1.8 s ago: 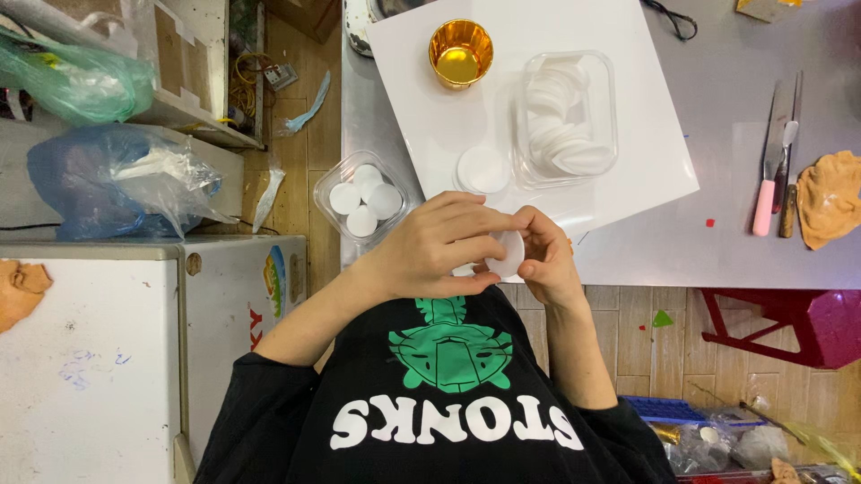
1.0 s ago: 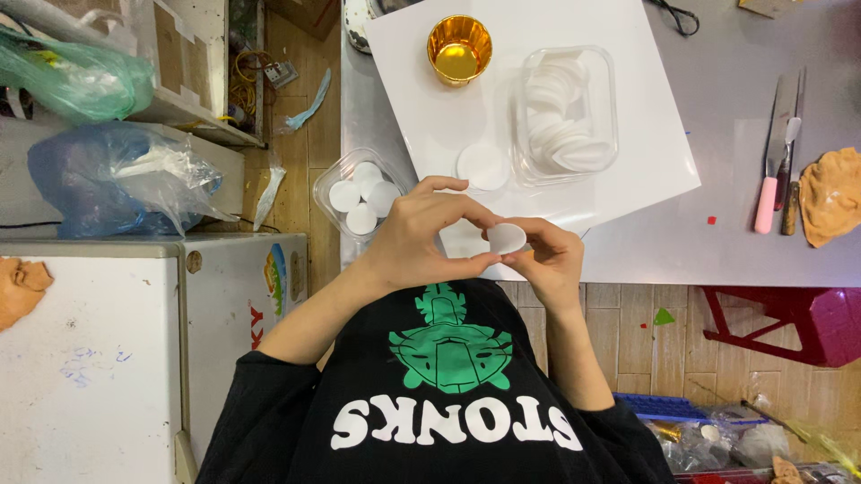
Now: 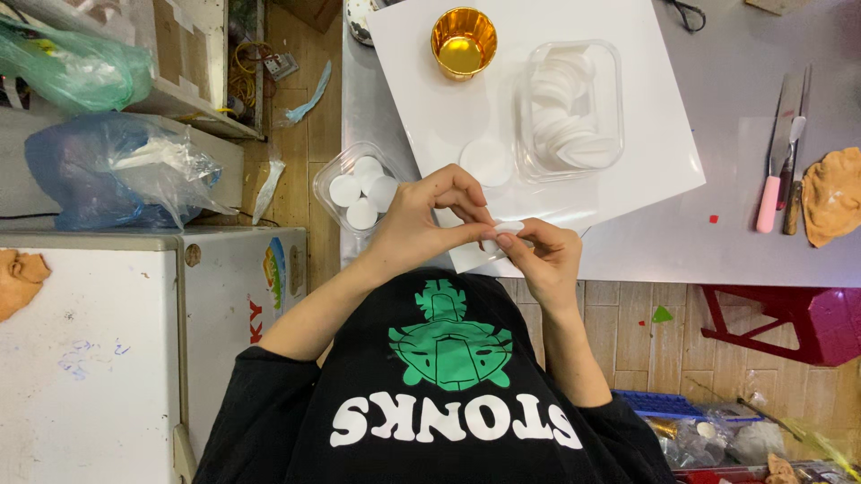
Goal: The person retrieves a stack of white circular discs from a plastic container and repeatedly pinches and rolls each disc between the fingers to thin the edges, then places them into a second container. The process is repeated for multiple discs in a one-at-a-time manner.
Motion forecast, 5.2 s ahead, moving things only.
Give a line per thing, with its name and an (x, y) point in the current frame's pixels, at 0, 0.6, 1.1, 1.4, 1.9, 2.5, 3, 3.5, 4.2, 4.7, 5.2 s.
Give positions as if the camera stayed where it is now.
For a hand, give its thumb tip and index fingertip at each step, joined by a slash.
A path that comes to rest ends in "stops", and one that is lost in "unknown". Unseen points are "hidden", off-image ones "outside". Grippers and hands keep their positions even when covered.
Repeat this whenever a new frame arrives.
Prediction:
white round disc: (506, 229) (484, 221) (480, 222) (481, 229) (486, 234) (620, 180) (590, 165) (581, 157) stops
white round disc: (487, 161) (487, 161) (487, 161) (487, 161) (487, 161) (487, 161) (483, 169) (482, 172) (482, 172) (523, 206) (528, 202)
left hand: (490, 234)/(480, 204) (471, 220)/(474, 210) (475, 215)/(466, 210) (474, 229)/(476, 220) (479, 234)/(451, 225) (498, 213)/(479, 164) (491, 192)/(478, 141) (489, 202)/(480, 143) (485, 198)/(480, 141) (494, 224)/(484, 150) (479, 201)/(475, 141)
right hand: (501, 237)/(498, 235) (481, 229)/(487, 223) (480, 223)/(486, 217) (484, 232)/(489, 228) (491, 236)/(502, 232) (623, 182)/(643, 187) (621, 171)/(619, 176) (603, 170)/(598, 162) (578, 207)/(581, 200) (537, 210)/(536, 205) (545, 209)/(544, 200)

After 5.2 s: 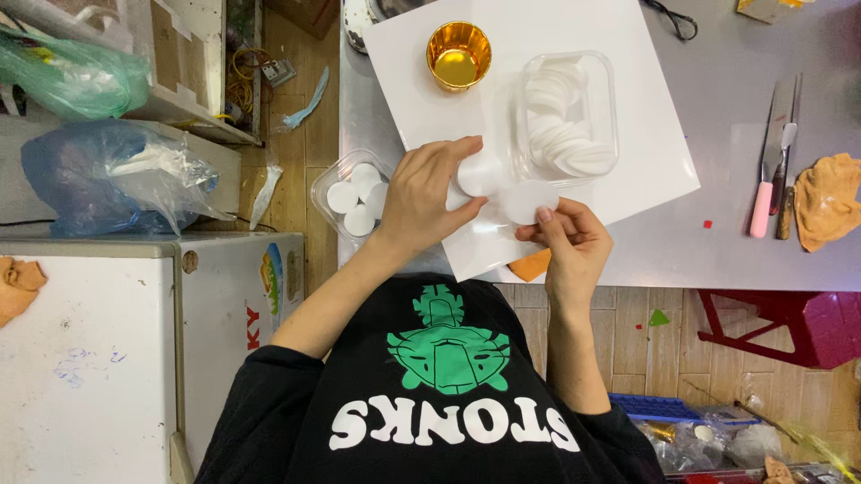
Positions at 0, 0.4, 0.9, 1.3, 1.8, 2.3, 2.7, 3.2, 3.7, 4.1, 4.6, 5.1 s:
white round disc: (529, 203) (515, 206) (526, 232) (516, 253) (515, 254) (513, 239) (504, 226) (512, 249) (506, 258) (502, 253) (502, 256) (502, 249)
white round disc: (480, 173) (503, 203) (522, 232) (514, 253) (512, 254) (512, 239) (503, 226) (510, 250) (504, 258) (501, 252) (501, 256) (501, 248)
left hand: (479, 201)/(475, 143) (495, 230)/(499, 179) (502, 252)/(498, 244) (508, 279)/(491, 261) (508, 273)/(500, 260) (501, 259)/(494, 242) (493, 249)/(486, 220) (494, 272)/(491, 258) (493, 277)/(491, 259) (496, 273)/(492, 250) (487, 279)/(490, 257) (492, 270)/(482, 253)
right hand: (544, 209)/(542, 201) (528, 210)/(535, 194) (544, 238)/(528, 224) (544, 262)/(515, 225) (542, 264)/(524, 228) (548, 257)/(528, 221) (524, 246)/(514, 215) (540, 239)/(498, 225) (546, 238)/(496, 226) (527, 256)/(492, 221) (526, 257)/(493, 227) (548, 247)/(505, 230)

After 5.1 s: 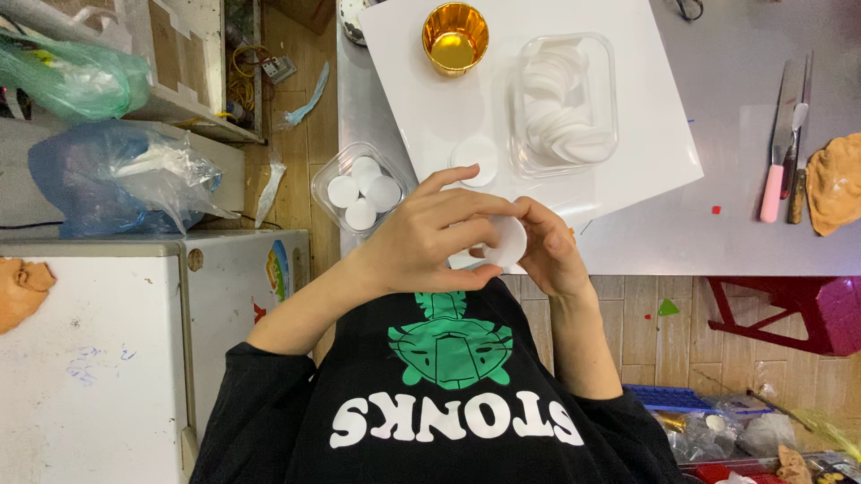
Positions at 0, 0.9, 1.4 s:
white round disc: (504, 241) (504, 207) (500, 213)
white round disc: (503, 241) (504, 209) (500, 213)
left hand: (495, 262)/(484, 245) (482, 207)/(448, 215) (491, 221)/(468, 199)
right hand: (551, 240)/(508, 224) (501, 220)/(507, 208) (498, 223)/(502, 214)

